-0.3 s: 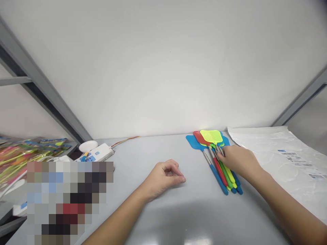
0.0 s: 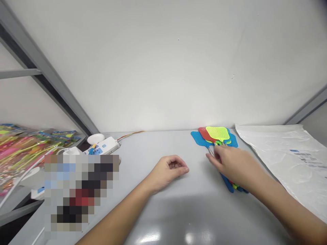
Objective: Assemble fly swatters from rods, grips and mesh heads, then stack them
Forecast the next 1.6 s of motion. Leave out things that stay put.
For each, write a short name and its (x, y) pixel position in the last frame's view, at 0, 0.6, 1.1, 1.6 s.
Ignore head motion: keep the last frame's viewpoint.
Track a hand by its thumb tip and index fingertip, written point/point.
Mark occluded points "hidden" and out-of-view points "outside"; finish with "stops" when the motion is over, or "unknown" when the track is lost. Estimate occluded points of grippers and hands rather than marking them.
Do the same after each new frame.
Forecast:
neon yellow fly swatter: (223, 147) (221, 149) (169, 170) (155, 150)
bunch of multicolored fly swatters: (219, 152) (216, 152) (170, 174) (156, 153)
left hand: (189, 169)/(187, 169) (185, 169)/(189, 171) (193, 191)/(191, 159) (168, 158)/(163, 139)
right hand: (210, 153)/(222, 161) (213, 158)/(224, 146) (186, 186)/(181, 169) (172, 156)/(162, 145)

